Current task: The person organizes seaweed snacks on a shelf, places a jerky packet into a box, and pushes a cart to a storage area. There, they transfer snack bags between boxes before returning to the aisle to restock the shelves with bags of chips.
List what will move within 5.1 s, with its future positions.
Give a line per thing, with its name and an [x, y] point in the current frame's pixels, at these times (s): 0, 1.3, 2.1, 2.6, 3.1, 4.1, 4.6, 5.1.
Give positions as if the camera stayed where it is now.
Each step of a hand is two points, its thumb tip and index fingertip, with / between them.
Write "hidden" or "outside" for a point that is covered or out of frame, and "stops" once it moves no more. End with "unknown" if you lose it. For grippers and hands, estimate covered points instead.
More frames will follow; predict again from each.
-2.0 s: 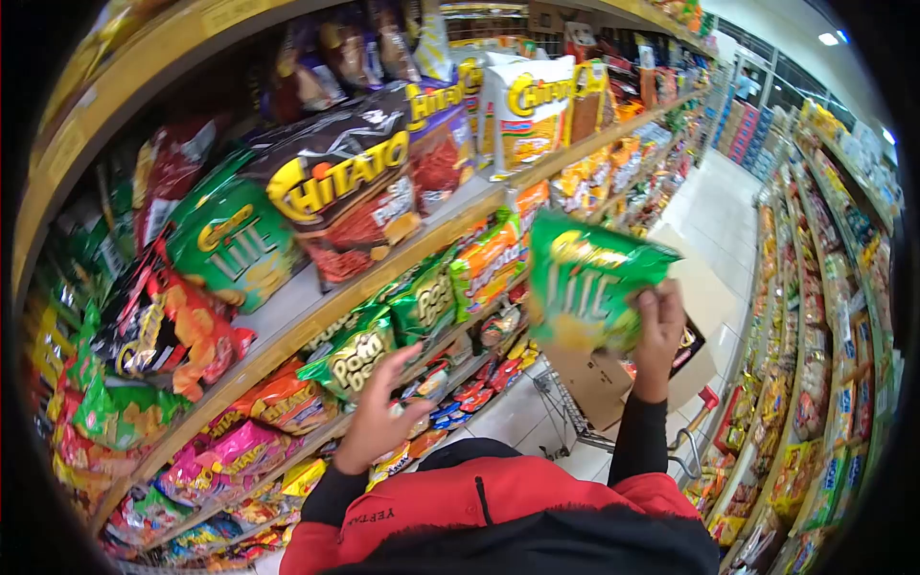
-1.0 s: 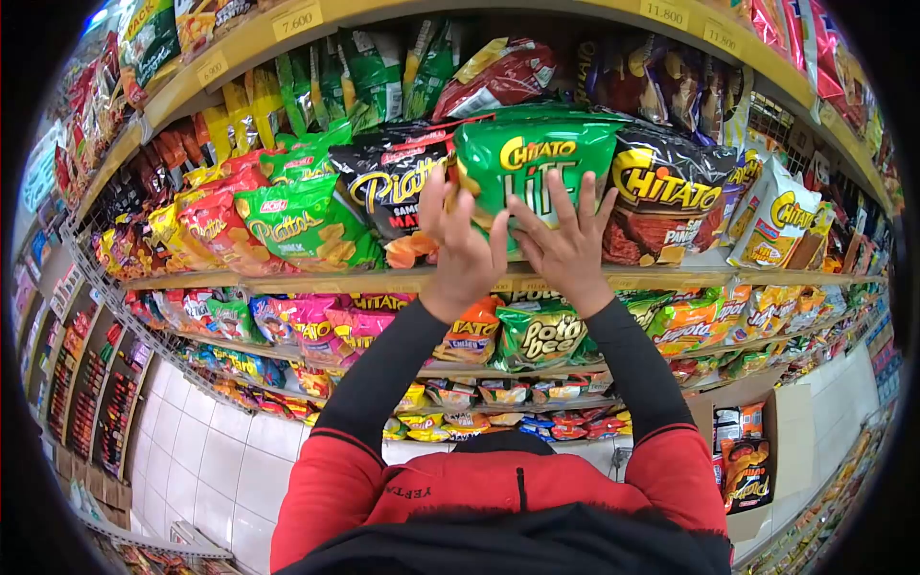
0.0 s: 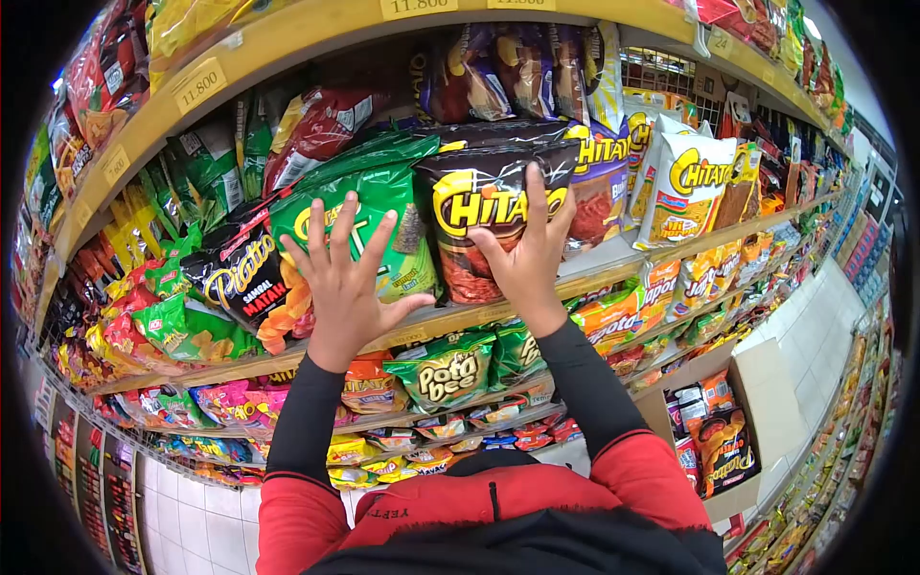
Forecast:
green Chitato Lite chip bag: [362, 230] [364, 253] stops
purple Chitato chip bag: [598, 184] [622, 145] [616, 179] [619, 195] stops
red Chitato Lite chip bag: [316, 132] [316, 132] [316, 132] [316, 132] [316, 132] [324, 132] [407, 86] [383, 329]
left hand: [434, 294]/[400, 216] [531, 297]/[549, 245] [621, 242]/[651, 155] [590, 223]/[619, 137] [419, 224]/[352, 160] [344, 252]/[294, 194] [327, 379]/[321, 326] [259, 406]/[287, 331]
right hand: [474, 231]/[537, 169] [695, 177]/[672, 164] [641, 190]/[659, 153] [602, 220]/[625, 173] [704, 168]/[724, 137] [321, 110]/[344, 76] [424, 44]/[417, 53] [445, 430]/[452, 380]

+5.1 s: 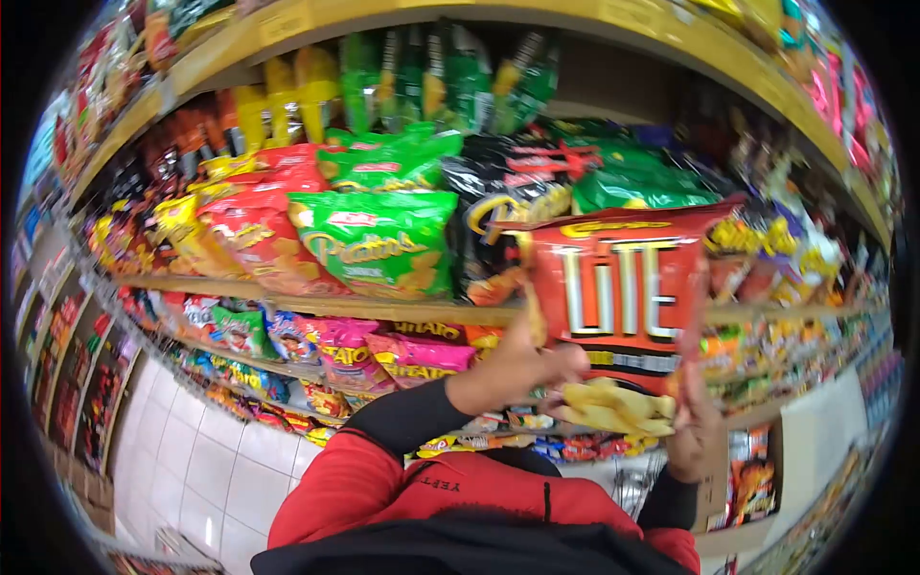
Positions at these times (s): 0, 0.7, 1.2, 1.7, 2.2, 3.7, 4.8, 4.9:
red Chitato Lite chip bag: [618, 309] [588, 511] [552, 572] outside outside [567, 564] outside [564, 563]
left hand: [584, 361]/[581, 285] [546, 523]/[537, 494] outside outside outside outside [519, 552]/[548, 565] [511, 548]/[555, 549]
right hand: [688, 402]/[700, 362] [619, 546]/[624, 524] outside/[608, 570] outside outside [689, 570]/[682, 564] outside outside

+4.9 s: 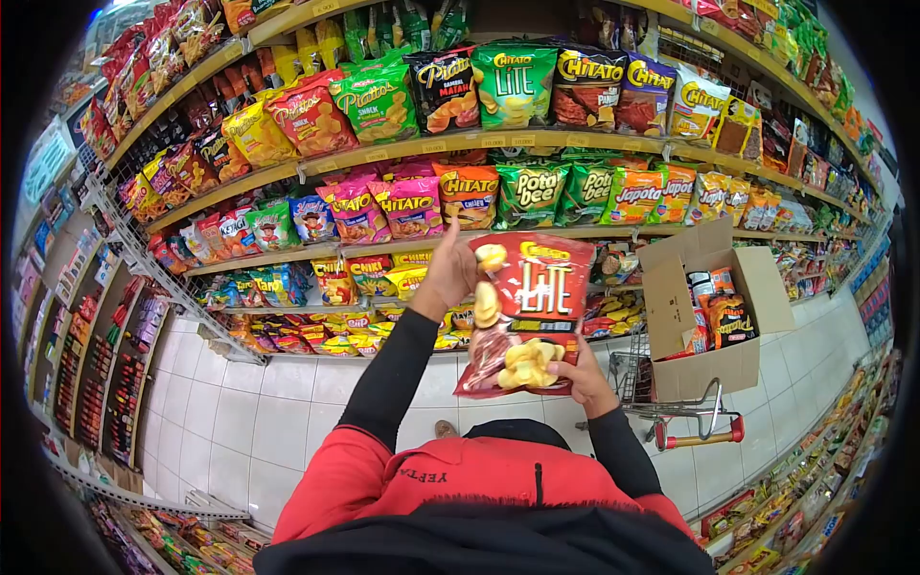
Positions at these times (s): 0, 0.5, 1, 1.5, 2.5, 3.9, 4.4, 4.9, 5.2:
red Chitato Lite chip bag: [526, 313] [511, 260] [482, 271] [528, 313] [491, 346] [293, 372] [301, 379] [329, 385] [338, 379]
left hand: [453, 218]/[492, 239] [481, 209]/[488, 212] [440, 219]/[442, 222] [501, 349]/[501, 325] [467, 409]/[454, 359] [285, 427]/[276, 391] [291, 431]/[285, 395] [310, 434]/[308, 400] [317, 433]/[313, 390]
right hand: [545, 368]/[554, 322] [522, 309]/[539, 270] [497, 311]/[509, 273] [540, 355]/[556, 320] [511, 415]/[516, 372] [322, 426]/[325, 397] [324, 431]/[329, 403] [347, 441]/[356, 414] [353, 438]/[365, 410]

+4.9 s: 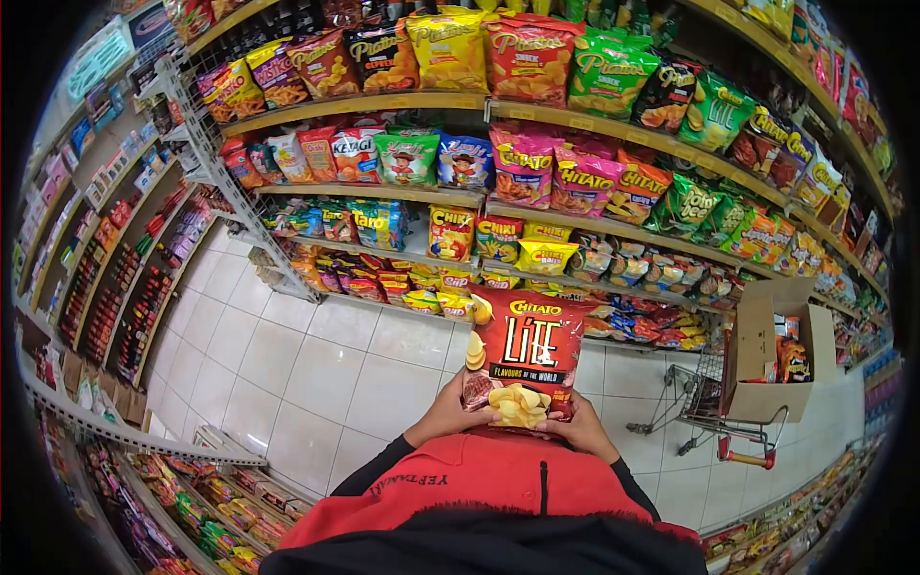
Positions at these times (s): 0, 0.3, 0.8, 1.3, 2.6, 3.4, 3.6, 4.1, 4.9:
red Chitato Lite chip bag: [525, 359] [535, 354] [555, 343] [604, 280] [757, 182] [717, 59] [715, 62] stops
left hand: [499, 416]/[489, 374] [506, 415]/[496, 361] [523, 394]/[521, 337] [591, 319]/[580, 275] [686, 212]/[682, 180] [667, 185]/[663, 166] [680, 191]/[677, 170] [750, 139]/[760, 120] [747, 114]/[753, 101]
right hand: [539, 424]/[545, 393] [545, 421]/[554, 390] [563, 384]/[574, 354] [625, 310]/[630, 289] [776, 219]/[766, 207] [749, 69]/[742, 70] [748, 75]/[754, 79] [781, 146]/[780, 121] [782, 148]/[775, 126]

